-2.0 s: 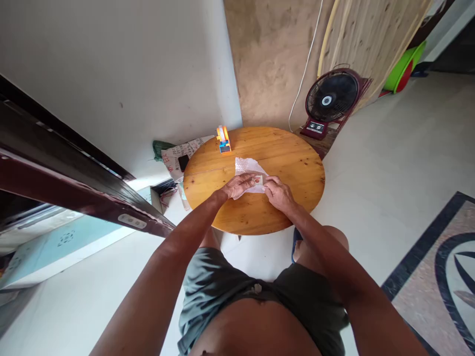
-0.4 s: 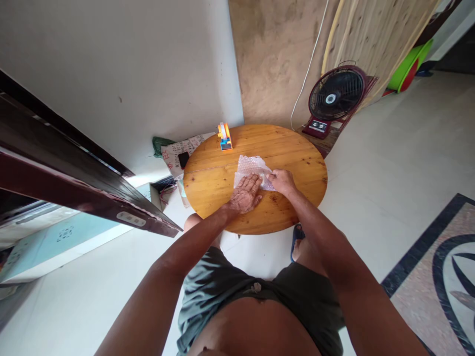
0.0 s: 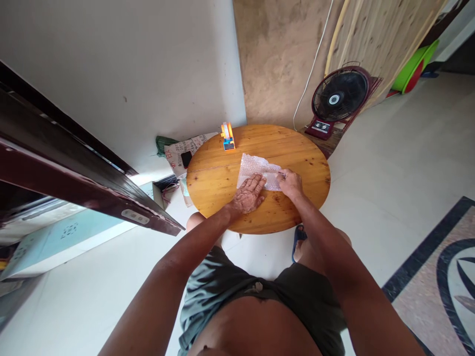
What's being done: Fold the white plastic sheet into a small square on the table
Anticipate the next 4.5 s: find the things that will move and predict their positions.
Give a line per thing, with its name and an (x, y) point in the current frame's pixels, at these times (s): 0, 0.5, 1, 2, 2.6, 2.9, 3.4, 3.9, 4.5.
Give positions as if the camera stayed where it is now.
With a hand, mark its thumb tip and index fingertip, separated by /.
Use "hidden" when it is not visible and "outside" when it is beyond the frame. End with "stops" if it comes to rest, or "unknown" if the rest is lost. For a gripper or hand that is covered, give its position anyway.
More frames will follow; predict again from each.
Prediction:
left hand: (263, 198)/(265, 179) (263, 198)/(269, 183) (264, 197)/(269, 183) (268, 199)/(274, 184) (272, 199)/(277, 182) (274, 199)/(274, 183) (273, 199)/(273, 183) (268, 198)/(268, 181) (259, 180)/(264, 181)
right hand: (277, 174)/(277, 172) (279, 179)/(287, 171) (268, 171)/(273, 160) (270, 172)/(273, 160) (266, 167)/(278, 154) (264, 168)/(273, 152) (282, 166)/(291, 153) (267, 179)/(263, 172) (267, 188)/(261, 180)

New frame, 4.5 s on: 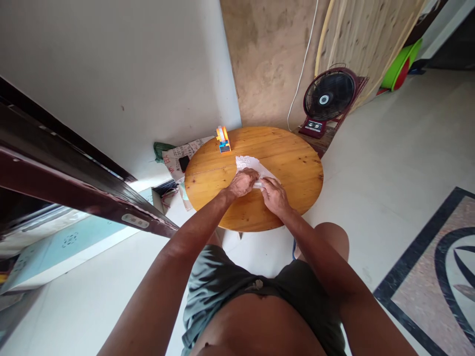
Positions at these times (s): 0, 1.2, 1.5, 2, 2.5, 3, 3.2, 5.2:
left hand: (254, 179)/(260, 180) (258, 176)/(261, 169) (257, 177)/(262, 170) (258, 177)/(266, 174) (257, 178)/(266, 180) (257, 179)/(264, 181) (257, 179)/(267, 180) (256, 178)/(259, 174)
right hand: (262, 187)/(257, 179) (272, 164)/(263, 168) (274, 163)/(261, 168) (275, 165)/(260, 167) (271, 180)/(274, 173) (270, 180)/(272, 179) (272, 178)/(272, 177) (257, 178)/(252, 176)

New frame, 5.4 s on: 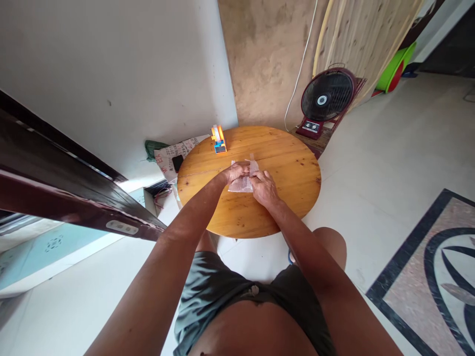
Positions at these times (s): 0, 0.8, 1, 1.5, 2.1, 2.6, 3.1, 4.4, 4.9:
white plastic bubble wrap sheet: (243, 178) (244, 175) (245, 174) (246, 172) (244, 175) (245, 175) (245, 173) (250, 169) (250, 169)
left hand: (254, 174)/(256, 169) (222, 182)/(213, 176) (237, 199)/(228, 182) (250, 200)/(245, 185) (239, 183)/(223, 177) (237, 184)/(233, 187) (239, 182)/(237, 184) (248, 180)/(250, 183) (250, 179)/(251, 182)

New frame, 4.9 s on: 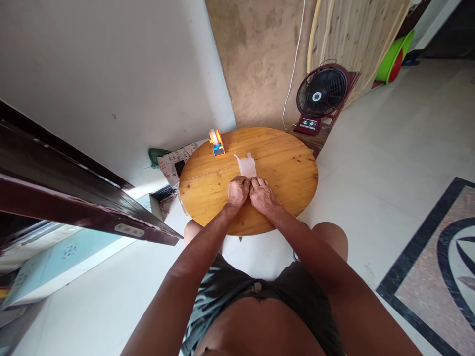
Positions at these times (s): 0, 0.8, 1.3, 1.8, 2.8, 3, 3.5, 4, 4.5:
left hand: (248, 179)/(249, 182) (253, 188)/(254, 182) (255, 192)/(255, 182) (255, 192)/(257, 183) (258, 195)/(258, 181) stops
right hand: (252, 189)/(248, 183) (254, 193)/(249, 191) (249, 170)/(251, 171) (243, 169)/(245, 171) (252, 171)/(251, 172) (252, 170)/(251, 170) (249, 172)/(252, 167) (244, 173)/(248, 171) (252, 173)/(252, 172)

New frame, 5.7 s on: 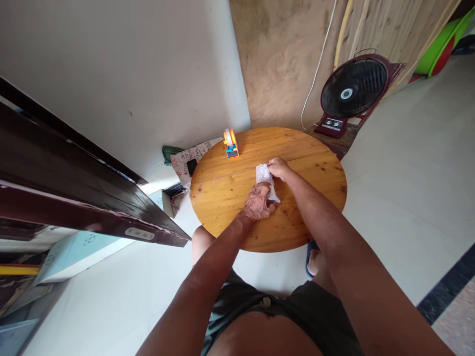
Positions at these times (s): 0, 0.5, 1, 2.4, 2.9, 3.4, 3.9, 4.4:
white plastic bubble wrap sheet: (266, 180) (266, 181) (265, 180) (268, 187) (268, 192) stops
left hand: (274, 204)/(272, 191) (274, 204)/(272, 191) (274, 203)/(272, 190) (269, 200)/(268, 190) stops
right hand: (262, 170)/(264, 171) (255, 171)/(261, 171) (260, 174)/(264, 172) (267, 182)/(266, 181) (268, 186)/(265, 187) (274, 194)/(263, 192) (272, 199)/(263, 195) (278, 199)/(269, 194)

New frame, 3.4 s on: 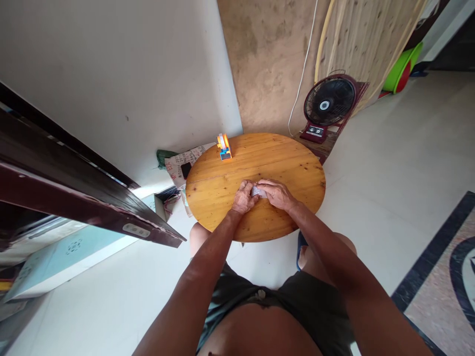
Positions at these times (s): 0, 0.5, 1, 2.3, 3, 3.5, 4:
left hand: (257, 196)/(257, 185) (257, 196)/(257, 187) (256, 197)/(257, 187) (257, 196)/(257, 186) (255, 200)/(244, 179) (252, 197)/(243, 180) (253, 199)/(252, 191)
right hand: (264, 190)/(254, 188) (262, 194)/(254, 191) (267, 193)/(260, 190) (261, 198)/(258, 185) (274, 183)/(273, 178) (264, 195)/(263, 181) (265, 197)/(258, 186)

